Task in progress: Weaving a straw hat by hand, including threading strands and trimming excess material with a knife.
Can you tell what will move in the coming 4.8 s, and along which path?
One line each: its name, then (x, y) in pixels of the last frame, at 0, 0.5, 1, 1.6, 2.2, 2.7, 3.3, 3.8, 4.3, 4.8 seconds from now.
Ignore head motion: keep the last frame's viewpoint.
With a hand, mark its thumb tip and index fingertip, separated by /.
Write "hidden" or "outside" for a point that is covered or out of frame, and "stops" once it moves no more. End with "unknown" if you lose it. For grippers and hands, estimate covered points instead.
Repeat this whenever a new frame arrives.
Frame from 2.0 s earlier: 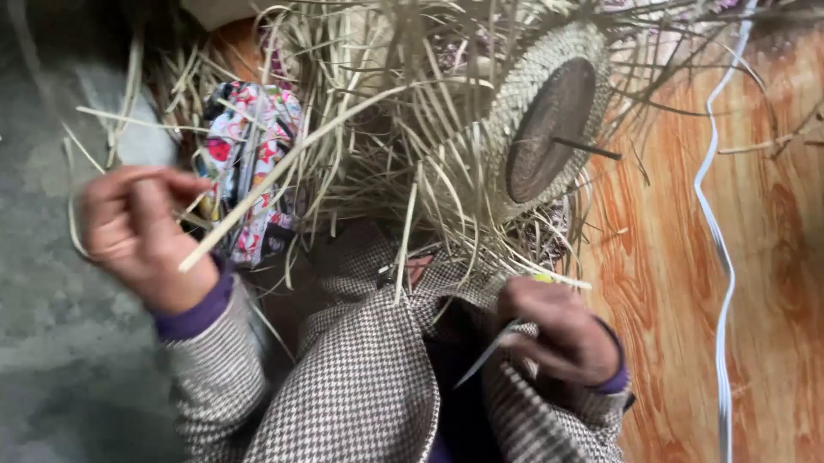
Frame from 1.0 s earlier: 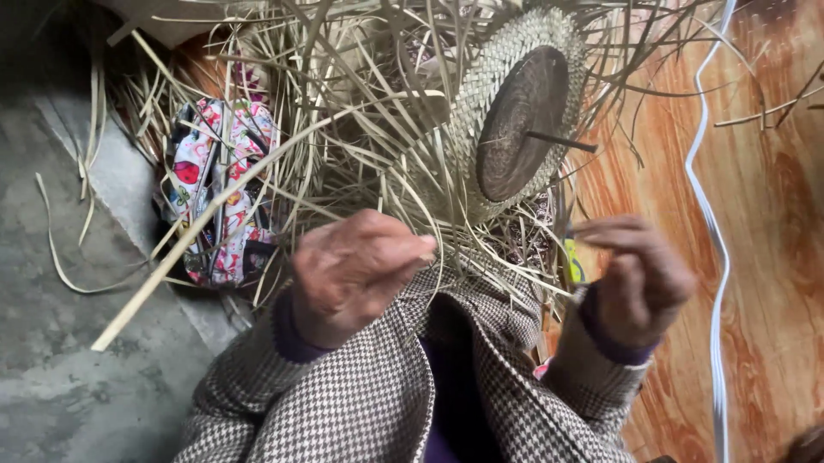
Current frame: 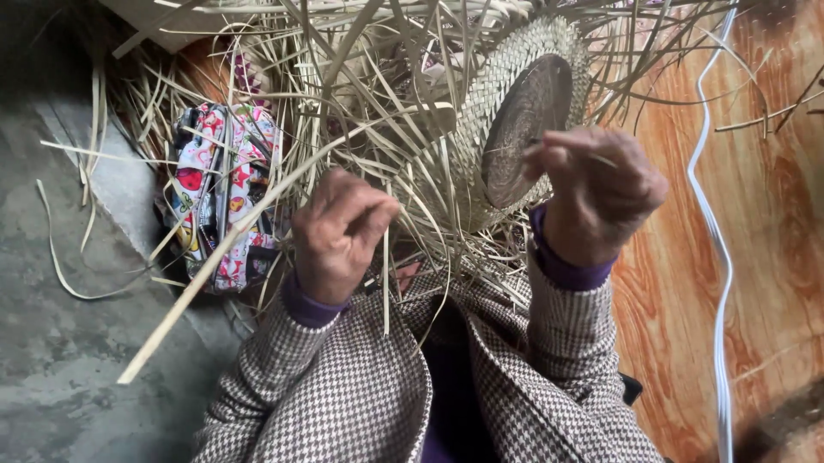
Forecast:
thin straw strand: (470, 167) (409, 155) hidden hidden hidden hidden hidden hidden hidden hidden
left hand: (397, 199)/(385, 208) (400, 160)/(396, 162) (395, 167)/(393, 188) (399, 157)/(400, 173) (404, 161)/(403, 173) (401, 161)/(404, 177) (400, 161)/(401, 180) (398, 163)/(398, 183) (400, 162)/(401, 182) (400, 163)/(399, 175)
right hand: (552, 155)/(562, 140) (432, 181)/(421, 162) (379, 127)/(364, 100) (451, 287)/(452, 277) (424, 173)/(475, 134) (432, 153)/(470, 135) (444, 181)/(470, 159) (582, 326)/(575, 256) (429, 177)/(432, 179) (505, 135)/(499, 134)

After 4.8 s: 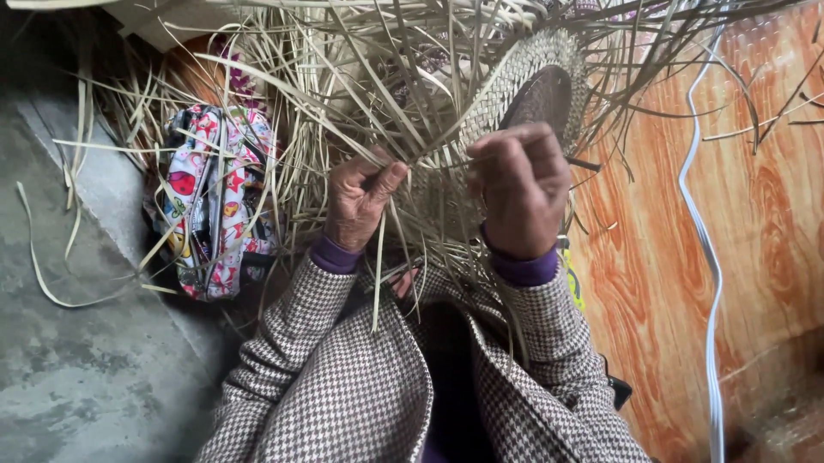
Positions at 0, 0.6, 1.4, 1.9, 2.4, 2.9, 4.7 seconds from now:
partly woven straw hat on wooden form: (500, 132) (520, 136) (505, 136) stops
left hand: (400, 166)/(400, 178) (408, 175)/(407, 184) (395, 183)/(398, 186) (385, 192)/(387, 185) (388, 184)/(384, 190) (389, 176)/(381, 189) (390, 176)/(395, 181)
right hand: (508, 140)/(502, 138) (488, 144)/(486, 142) (586, 88)/(589, 91) (610, 74)/(598, 80) (573, 227)/(533, 174) (418, 177)/(415, 178) (398, 189)/(403, 197)

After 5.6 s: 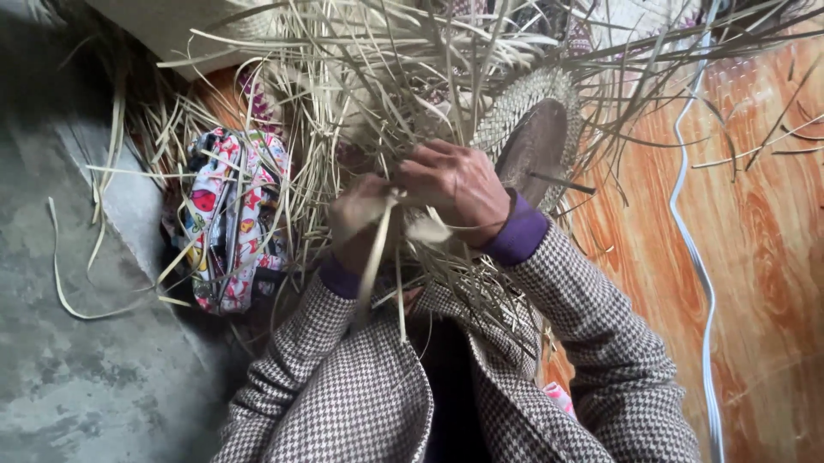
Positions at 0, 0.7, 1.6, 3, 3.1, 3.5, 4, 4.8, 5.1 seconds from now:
partly woven straw hat on wooden form: (505, 162) (506, 170) (504, 170) (505, 170) (502, 169) (500, 174) (504, 171) (494, 174) (493, 174)
left hand: (404, 195)/(393, 192) (407, 190)/(398, 197) (404, 192)/(402, 203) (404, 203)/(405, 178) (408, 199)/(408, 187) (406, 183)/(402, 198) (410, 185)/(407, 196) (408, 185)/(403, 205) (413, 185)/(410, 202)
right hand: (396, 182)/(411, 185) (394, 176)/(397, 173) (406, 188)/(406, 191) (397, 163)/(396, 162) (397, 173)/(394, 167) (498, 163)/(497, 171) (507, 147)/(508, 153) (435, 297)/(432, 297) (443, 306)/(441, 305)

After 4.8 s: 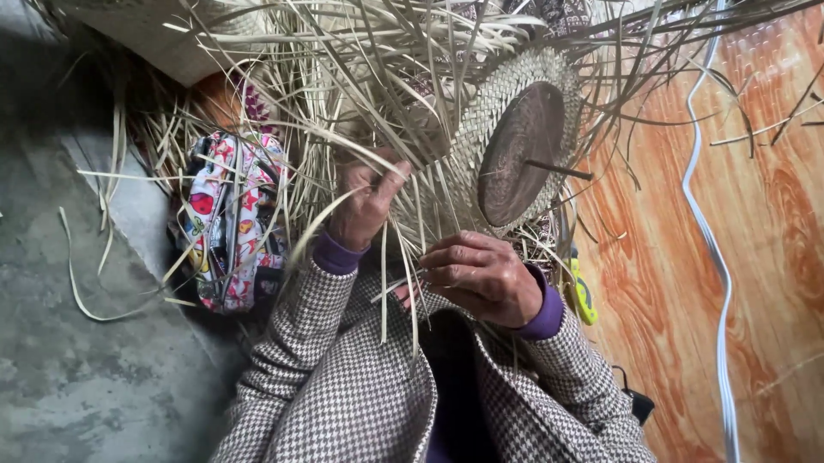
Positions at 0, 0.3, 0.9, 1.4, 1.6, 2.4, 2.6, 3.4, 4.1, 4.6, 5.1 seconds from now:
knife with yellow-green handle: (574, 261) (574, 261) (574, 261) (574, 261) (574, 261) (574, 261) (574, 261) (574, 261) (574, 261) (580, 238) (614, 271)
partly woven straw hat on wooden form: (493, 154) (491, 154) (493, 154) (492, 151) (492, 154) (492, 153) (487, 152) (479, 155) (473, 153) (488, 148) (488, 148)
trimmed straw strand: hidden hidden hidden hidden hidden hidden hidden (356, 211) (325, 229) (327, 232) (319, 231)
left hand: (403, 169)/(400, 190) (408, 169)/(406, 187) (407, 179)/(381, 143) (420, 166)/(407, 181) (416, 157)/(409, 179) (408, 174)/(415, 156) (413, 170)/(410, 177) (344, 222)/(346, 223) (301, 251)/(305, 248) (304, 247)/(303, 241) (298, 254)/(296, 246)
right hand: (427, 284)/(425, 284) (434, 294)/(434, 292) (433, 259)/(389, 247) (420, 244)/(406, 248) (400, 251)/(384, 261) (392, 234)/(391, 202) (392, 255)/(385, 246) (403, 246)/(399, 238) (597, 210)/(599, 205) (569, 253)/(584, 248) (609, 286)/(594, 281)

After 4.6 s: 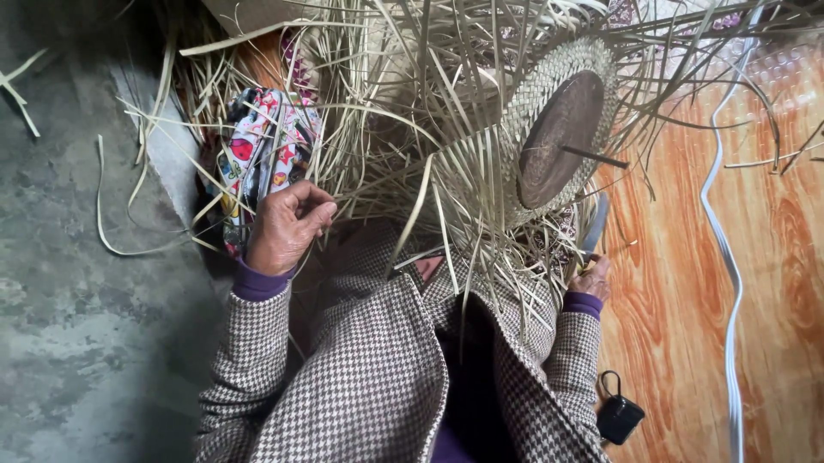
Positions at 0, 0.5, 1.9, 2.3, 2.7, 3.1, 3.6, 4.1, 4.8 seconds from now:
knife with yellow-green handle: (588, 250) (649, 272) (352, 194) (338, 170) (339, 172) (339, 169) (351, 188) (323, 333) (685, 264)
trimmed straw strand: (360, 195) (355, 192) (351, 188) (346, 172) (354, 174) (355, 173) (325, 181) (314, 139) (228, 116)
left hand: (336, 207)/(335, 201) (330, 212)/(330, 204) (328, 208)/(330, 210) (319, 201)/(324, 202) (324, 201)/(330, 200) (336, 191)/(338, 190) (338, 172)/(337, 184) (296, 152)/(309, 142) (247, 113)/(255, 113)
right hand: (575, 262)/(591, 260) (643, 286)/(628, 279) (353, 213)/(358, 201) (328, 201)/(340, 208) (336, 189)/(342, 194) (342, 182)/(344, 193) (357, 181)/(357, 203) (353, 330)/(368, 326) (691, 268)/(680, 262)

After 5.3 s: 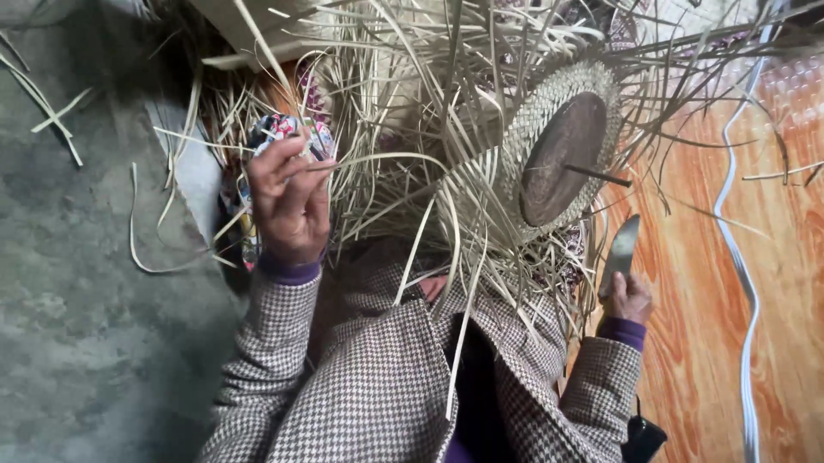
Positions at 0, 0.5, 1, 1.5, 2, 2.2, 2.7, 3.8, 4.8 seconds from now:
knife with yellow-green handle: (615, 273) (595, 266) (606, 300) (606, 300) (606, 300) (606, 300) (606, 300) (606, 300) hidden
trimmed straw strand: (309, 157) (347, 184) (377, 231) (421, 281) (427, 275) (420, 282) (347, 288) (425, 297) (386, 329)
left hand: (324, 166)/(332, 162) (352, 186)/(367, 184) (367, 229)/(376, 228) (425, 277)/(422, 259) (426, 280)/(427, 262) (399, 269)/(402, 255) (273, 191)/(283, 190) (415, 351)/(413, 304) (215, 390)/(251, 395)
right hand: (614, 273)/(613, 285) (593, 282)/(602, 281) (636, 313)/(650, 306) (411, 300)/(429, 286) (426, 280)/(433, 279) (427, 291)/(428, 290) (452, 420)/(450, 417) (429, 326)/(431, 331) (518, 259)/(527, 244)

